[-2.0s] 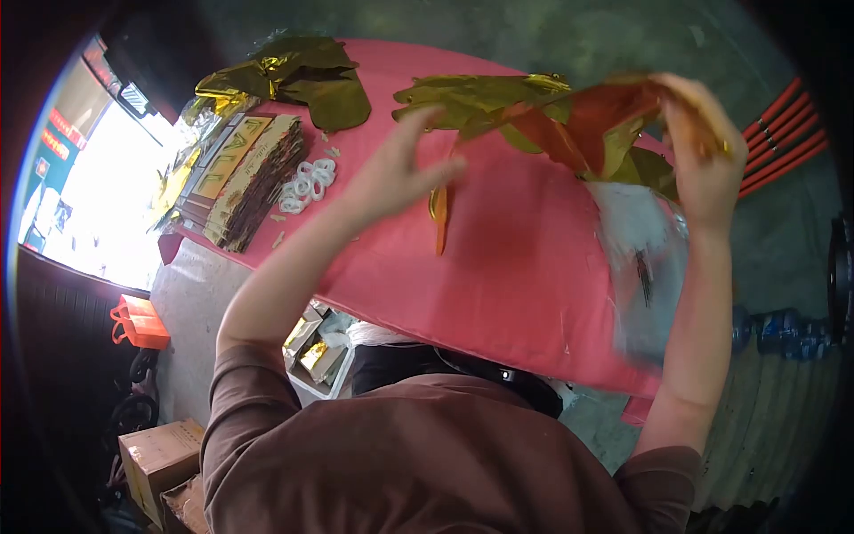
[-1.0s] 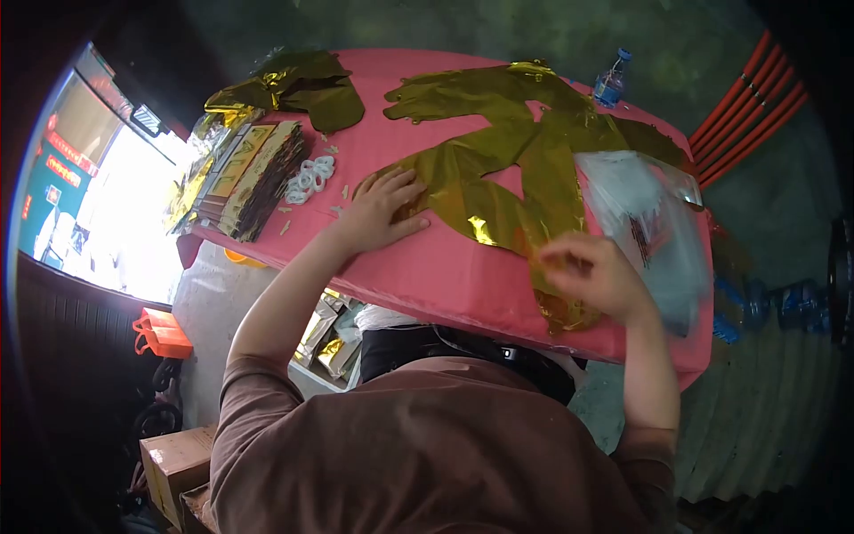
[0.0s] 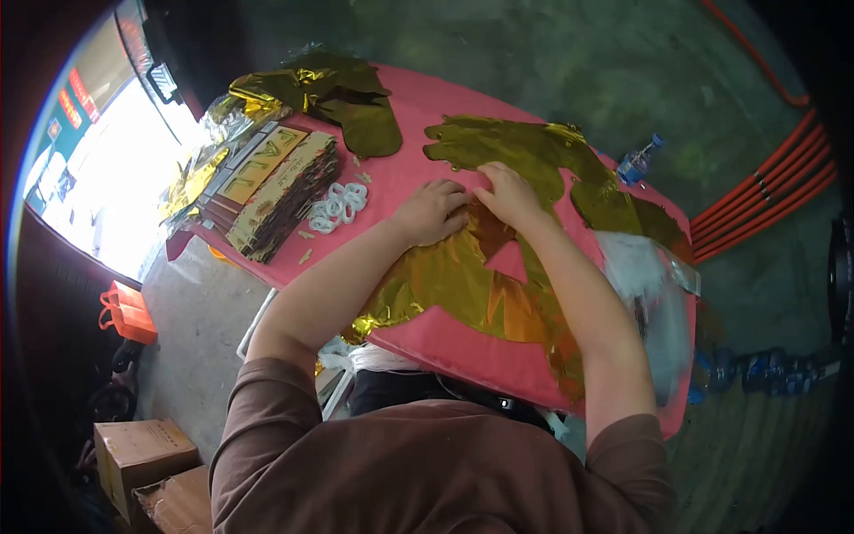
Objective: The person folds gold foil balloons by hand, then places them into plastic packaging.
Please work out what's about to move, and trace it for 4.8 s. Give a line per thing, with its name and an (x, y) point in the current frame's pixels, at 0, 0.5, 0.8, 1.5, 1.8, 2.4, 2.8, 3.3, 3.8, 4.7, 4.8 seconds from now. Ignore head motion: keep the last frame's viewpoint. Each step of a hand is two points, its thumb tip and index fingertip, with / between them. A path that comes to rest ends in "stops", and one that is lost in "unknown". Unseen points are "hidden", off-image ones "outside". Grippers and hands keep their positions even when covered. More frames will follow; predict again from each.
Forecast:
gold foil letter A balloon: (467, 274) (458, 271) (465, 270) (467, 264) (477, 264) (487, 271) (484, 280) (473, 279) (441, 270) (421, 277) (420, 277)
gold foil letter F balloon: (520, 147) (516, 145) (523, 147) (514, 146) (548, 147) (684, 103) (696, 81) (569, 202) (510, 265) (490, 276) (489, 277)
left hand: (463, 220)/(468, 199) (463, 218)/(467, 201) (462, 218)/(467, 201) (460, 216)/(465, 200) (462, 216)/(465, 200) (462, 215)/(467, 199) (460, 215)/(464, 200) (448, 230)/(458, 202) (442, 232)/(450, 203) stops
right hand: (476, 188)/(482, 170) (465, 156)/(472, 155) (472, 160)/(481, 159) (480, 148)/(486, 160) (529, 128)/(531, 135) (754, 83)/(751, 80) (748, 70)/(739, 58) (570, 279)/(562, 271) (522, 366)/(512, 344) (495, 278)/(502, 238) (492, 281)/(498, 239)

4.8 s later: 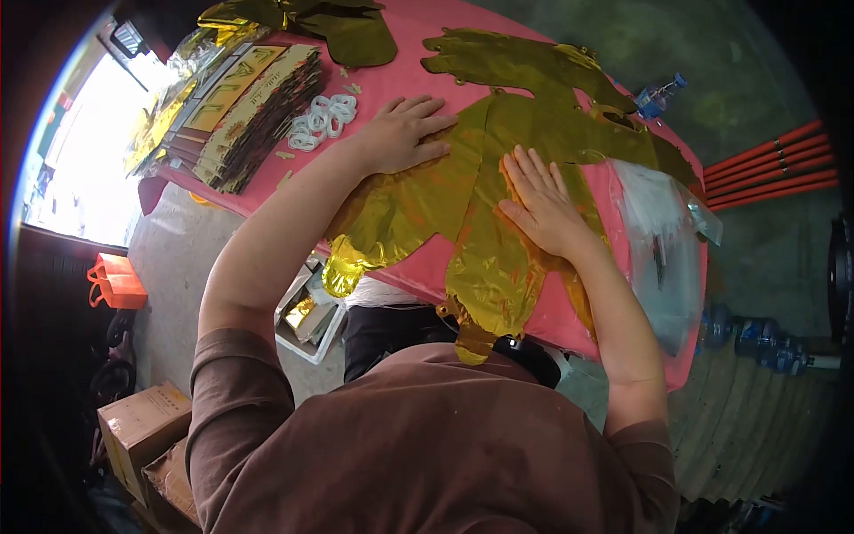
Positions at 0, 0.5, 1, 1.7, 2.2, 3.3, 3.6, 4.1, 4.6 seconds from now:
left hand: (444, 149)/(450, 117) (443, 149)/(451, 117) (442, 142)/(453, 112) (492, 152)/(501, 130) stops

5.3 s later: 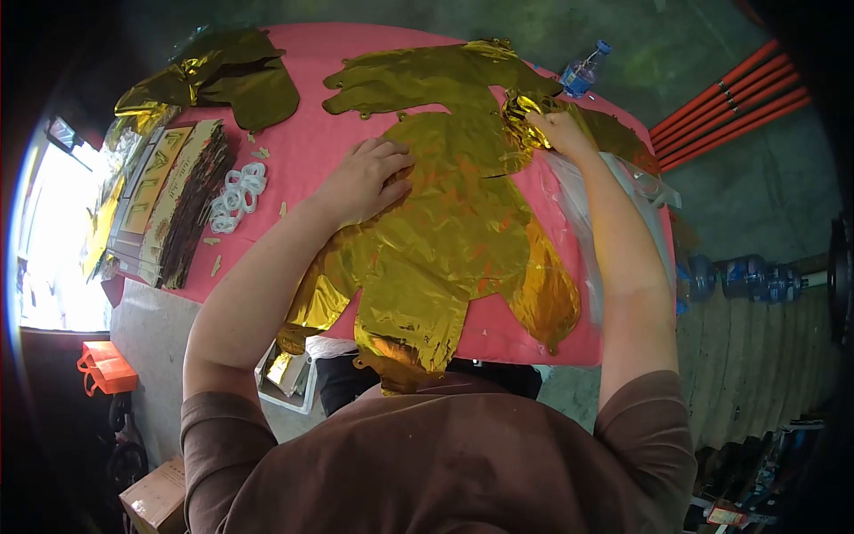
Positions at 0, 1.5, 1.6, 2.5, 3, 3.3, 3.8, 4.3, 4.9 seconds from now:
gold foil letter L balloon: (576, 127) (581, 129) (581, 129) (577, 127) (565, 123) (579, 121) (715, 122) (697, 25) (455, 187)
right hand: (525, 118)/(545, 137) (524, 117)/(535, 108) (517, 117)/(527, 106) (515, 98)/(525, 104) (528, 107)/(532, 110) (604, 94)/(607, 94) unknown

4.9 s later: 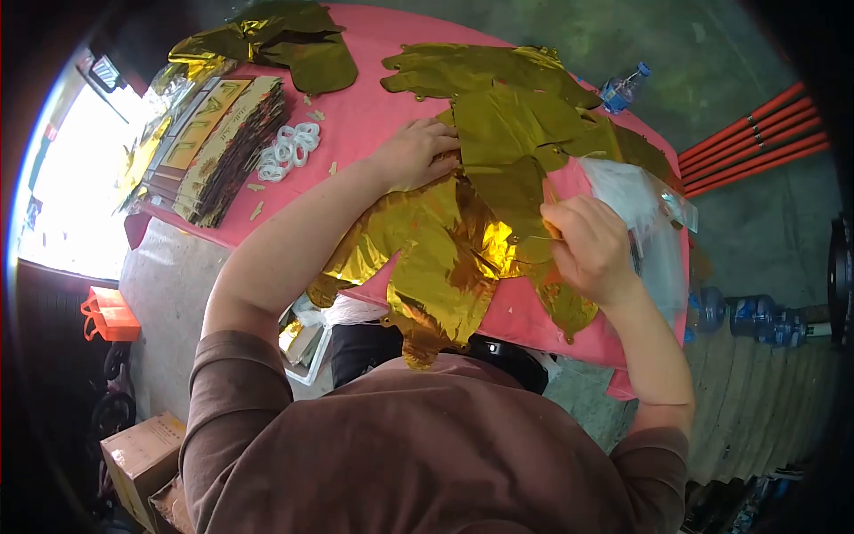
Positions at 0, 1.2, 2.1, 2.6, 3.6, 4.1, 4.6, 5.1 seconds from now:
gold foil letter A balloon: (380, 234) (383, 232) (384, 223) (384, 224) (549, 271) stops
gold foil letter L balloon: (510, 163) (468, 213) (461, 209) (459, 210) (458, 211) (455, 208) (450, 212) (446, 215)
left hand: (450, 162)/(458, 144) (436, 162)/(448, 147) (440, 134)/(447, 112) (444, 151)/(448, 131) (442, 116)/(454, 105) stops
right hand: (558, 235)/(547, 212) (452, 212)/(466, 164) (447, 213)/(462, 163) stops

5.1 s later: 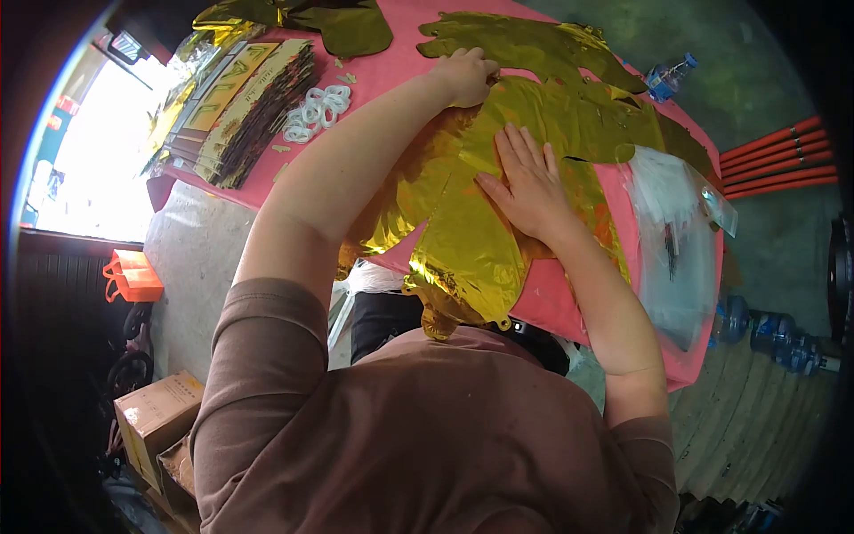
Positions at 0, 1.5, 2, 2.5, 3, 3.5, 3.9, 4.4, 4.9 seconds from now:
gold foil letter A balloon: (407, 194) (407, 194) (407, 194) (407, 194) (407, 194) (407, 194) (580, 256) (581, 256) (496, 222)
gold foil letter F balloon: hidden (561, 216) (561, 216) (561, 216) (561, 216) (561, 216) (560, 213) (560, 212) (508, 201)
gold foil letter L balloon: (480, 187) (508, 183) (507, 183) (507, 183) (506, 180) (505, 183) (502, 181) (502, 181) (484, 194)
left hand: (485, 86)/(493, 76) (557, 137)/(564, 121) (558, 138)/(564, 124) (556, 135)/(563, 122) (557, 137)/(563, 122) (556, 134)/(565, 122) (557, 135)/(565, 122) (556, 134)/(564, 122) (550, 132)/(559, 120)
right hand: (482, 177)/(505, 131) (607, 207)/(618, 202) (596, 179)/(605, 176) (620, 213)/(621, 215) (640, 374)/(639, 363) (607, 207)/(621, 194) (609, 203)/(612, 201) (597, 204)/(599, 186) (516, 193)/(518, 131)

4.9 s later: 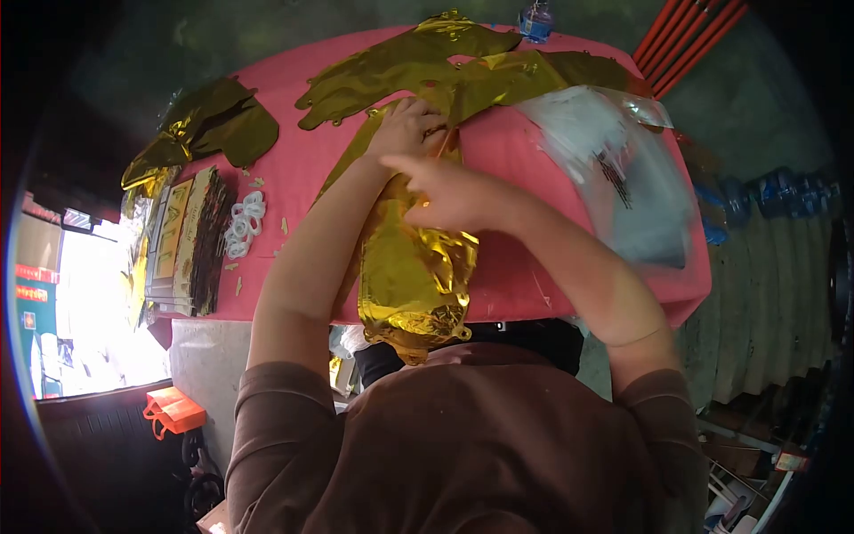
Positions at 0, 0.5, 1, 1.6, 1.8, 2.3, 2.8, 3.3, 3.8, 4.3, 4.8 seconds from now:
gold foil letter A balloon: (438, 240) (437, 227) (429, 241) (416, 248) (414, 252) (416, 242) stops
left hand: (440, 136)/(445, 120) (442, 134)/(441, 117) (435, 135)/(437, 115) (439, 134)/(436, 124) (432, 135)/(425, 129) (432, 140)/(431, 131) (431, 115)/(437, 80) (421, 134)/(422, 110) (421, 131)/(414, 133) (424, 138)/(420, 118) (418, 125)/(418, 124)
right hand: (409, 219)/(389, 162) (474, 139)/(474, 126) (429, 129)/(433, 87) (423, 230)/(433, 169) (420, 226)/(415, 182) (465, 218)/(465, 173) (450, 221)/(440, 180) (431, 190)/(437, 148) (437, 195)/(441, 153) (435, 213)/(444, 161) (461, 302)/(456, 239)

